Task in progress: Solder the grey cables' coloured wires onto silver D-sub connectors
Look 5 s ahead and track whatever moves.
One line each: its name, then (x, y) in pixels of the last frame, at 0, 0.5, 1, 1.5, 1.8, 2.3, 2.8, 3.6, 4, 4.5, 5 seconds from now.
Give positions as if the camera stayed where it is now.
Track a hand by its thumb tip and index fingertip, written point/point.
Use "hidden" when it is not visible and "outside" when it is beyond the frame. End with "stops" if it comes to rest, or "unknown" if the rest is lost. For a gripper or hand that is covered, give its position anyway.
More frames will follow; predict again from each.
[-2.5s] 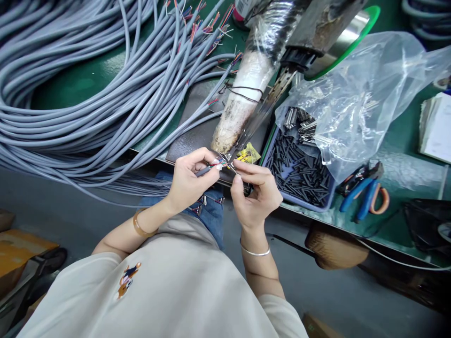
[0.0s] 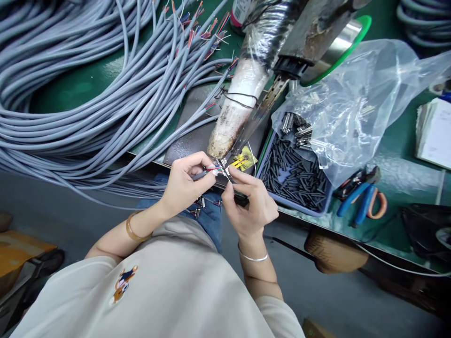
grey cable with coloured wires: (199, 176) (199, 176) (200, 175) (200, 177) (200, 175) (199, 175) (200, 177) (189, 194) (191, 195) (193, 193) (195, 198)
silver D-sub connector: (223, 168) (224, 168) (225, 169) (225, 169) (227, 168) (226, 168) (226, 180) (220, 199) (225, 197) (220, 205) (230, 201)
thin solder wire: (228, 178) (228, 175) (229, 177) (227, 176) (227, 174) (226, 175) (269, 161) hidden hidden (259, 168) (264, 166)
left hand: (217, 175)/(212, 177) (215, 175)/(212, 178) (216, 174)/(212, 177) (216, 175)/(216, 177) (215, 173)/(216, 177) (215, 173)/(215, 177) (222, 186)/(211, 183) (211, 202)/(201, 193) (213, 205)/(202, 195) (212, 203)/(205, 195) (214, 207)/(211, 197)
right hand: (227, 182)/(228, 189) (227, 180)/(230, 188) (226, 182)/(227, 191) (226, 180)/(229, 189) (225, 177)/(228, 186) (224, 179)/(227, 187) (255, 211)/(257, 201) (221, 202)/(218, 190) (219, 198)/(220, 190) (226, 204)/(221, 197) (257, 204)/(256, 199)

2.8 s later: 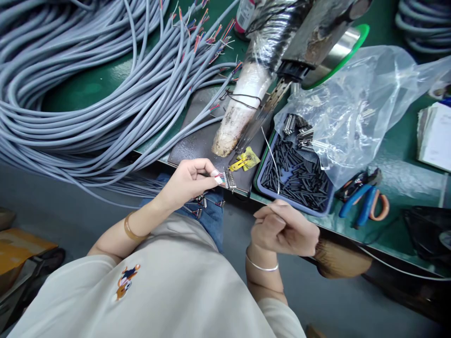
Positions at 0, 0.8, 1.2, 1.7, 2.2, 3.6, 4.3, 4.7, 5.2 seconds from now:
grey cable with coloured wires: (204, 176) (194, 191) (196, 192) (197, 190) (200, 196) (202, 176) (203, 173) (205, 179) (202, 178)
silver D-sub connector: (230, 178) (224, 196) (229, 194) (224, 202) (234, 198) (227, 167) stops
thin solder wire: (273, 160) hidden hidden (263, 166) (268, 164) (230, 176) (228, 176) (231, 176) (269, 160)
left hand: (226, 184)/(215, 181) (215, 198)/(206, 190) (217, 201)/(207, 192) (216, 200)/(209, 193) (218, 204)/(215, 195) (220, 175)/(216, 176) (220, 172)/(215, 174) (224, 177)/(220, 179) (217, 177)/(213, 178)
right hand: (258, 208)/(261, 198) (225, 200)/(222, 188) (223, 196)/(224, 189) (229, 202)/(225, 195) (261, 201)/(260, 196) (230, 183)/(231, 189) (227, 181)/(227, 187) (235, 180)/(232, 176) (270, 191)/(284, 184)

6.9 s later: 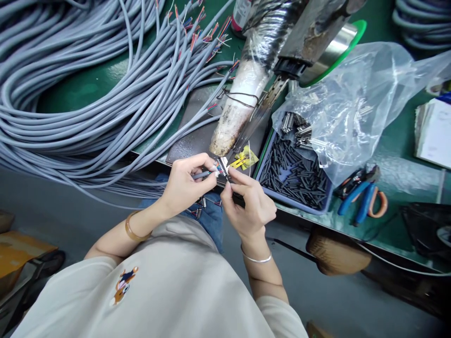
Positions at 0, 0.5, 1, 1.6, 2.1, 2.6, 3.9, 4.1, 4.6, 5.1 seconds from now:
grey cable with coloured wires: (200, 175) (194, 198) (199, 187) (205, 185) (203, 185) (196, 185) (200, 171) stops
silver D-sub connector: (223, 168) (224, 204) (234, 196) (239, 189) (232, 189) (224, 189) (227, 165) stops
thin solder wire: (227, 177) (316, 162) (310, 161) (260, 148) (257, 153) (256, 163) (232, 171) (231, 170) (227, 168) hidden
small black heat-shrink sleeve: hidden hidden hidden (245, 184) (228, 184) (216, 185) hidden hidden hidden hidden
left hand: (216, 175)/(214, 176) (206, 210)/(219, 207) (218, 198)/(215, 194) (223, 194)/(223, 191) (219, 197)/(221, 186) (223, 194)/(211, 188) (216, 170)/(212, 174) stops
right hand: (226, 182)/(225, 188) (319, 184)/(305, 188) (287, 158)/(306, 166) (251, 182)/(249, 188) (234, 185)/(234, 191) (223, 191)/(221, 191) (230, 176)/(230, 182) (230, 176)/(232, 181) (226, 174)/(227, 176) (225, 173)/(227, 175)

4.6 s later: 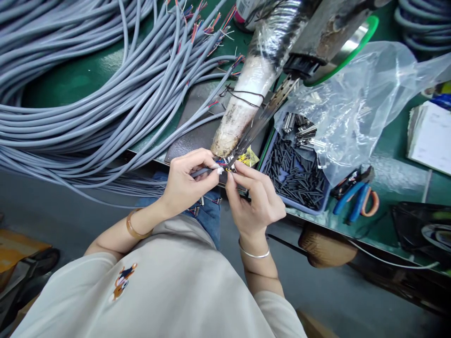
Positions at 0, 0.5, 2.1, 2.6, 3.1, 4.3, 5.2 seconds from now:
thin solder wire: (229, 169) hidden hidden (245, 170) (250, 159) (242, 171) (237, 173)
grey cable with coloured wires: hidden hidden (166, 106) (203, 198) (210, 196) (205, 193) (203, 197)
left hand: (218, 171)/(215, 176) (218, 172)/(214, 175) (169, 114)/(167, 113) (221, 205)/(213, 200) (232, 205)/(224, 199) (219, 195)/(221, 195) (221, 199)/(219, 199)

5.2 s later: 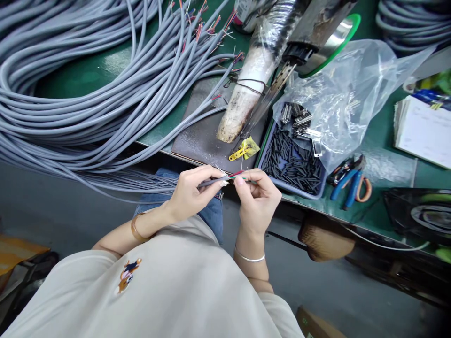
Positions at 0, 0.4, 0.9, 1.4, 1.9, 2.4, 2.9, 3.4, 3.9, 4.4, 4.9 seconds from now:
thin solder wire: (242, 158) (244, 156) (247, 155) (246, 155) (249, 155) (251, 151) (254, 151) (249, 154) (239, 160) (243, 157) (250, 152)
grey cable with coloured wires: (210, 182) (209, 179) (207, 180) (206, 180) (210, 182) (212, 184) (214, 186) (210, 187) (207, 184) (206, 183) (200, 175)
left hand: (228, 182)/(226, 183) (228, 182)/(222, 180) (227, 182)/(221, 180) (222, 179)/(221, 180) (223, 183)/(224, 185) (221, 183)/(225, 183) (220, 186)/(223, 186) (225, 187)/(226, 186) (231, 185)/(225, 185) (225, 186)/(221, 187) (222, 175)/(213, 178)
right hand: (235, 176)/(234, 182) (235, 174)/(231, 176) (235, 174)/(231, 176) (234, 174)/(230, 176) (235, 176)/(232, 176) (238, 179)/(234, 180) (237, 184)/(233, 182) (235, 183)/(232, 186) (229, 181)/(226, 184) (228, 180)/(225, 183) (241, 180)/(236, 185)

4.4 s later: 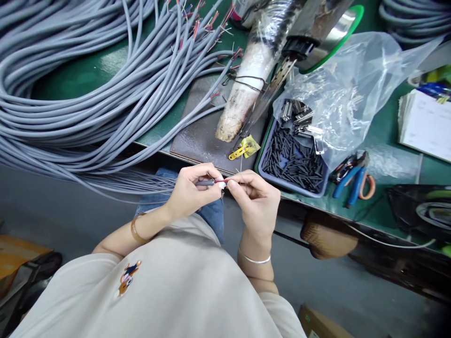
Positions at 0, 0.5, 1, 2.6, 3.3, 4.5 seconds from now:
thin solder wire: (242, 157) (249, 151) (242, 157) hidden (317, 165) (241, 169)
grey cable with coloured wires: (205, 183) (199, 175) (209, 184) (155, 185) (196, 171) (208, 167)
silver D-sub connector: hidden hidden hidden hidden (344, 171) (238, 162)
left hand: (225, 186)/(220, 188) (221, 176)/(213, 178) (230, 184)/(219, 186) (149, 185)/(156, 182) (211, 172)/(197, 173) (227, 167)/(221, 168)
right hand: (227, 180)/(225, 183) (241, 179)/(236, 185) (245, 176)/(242, 192) unknown

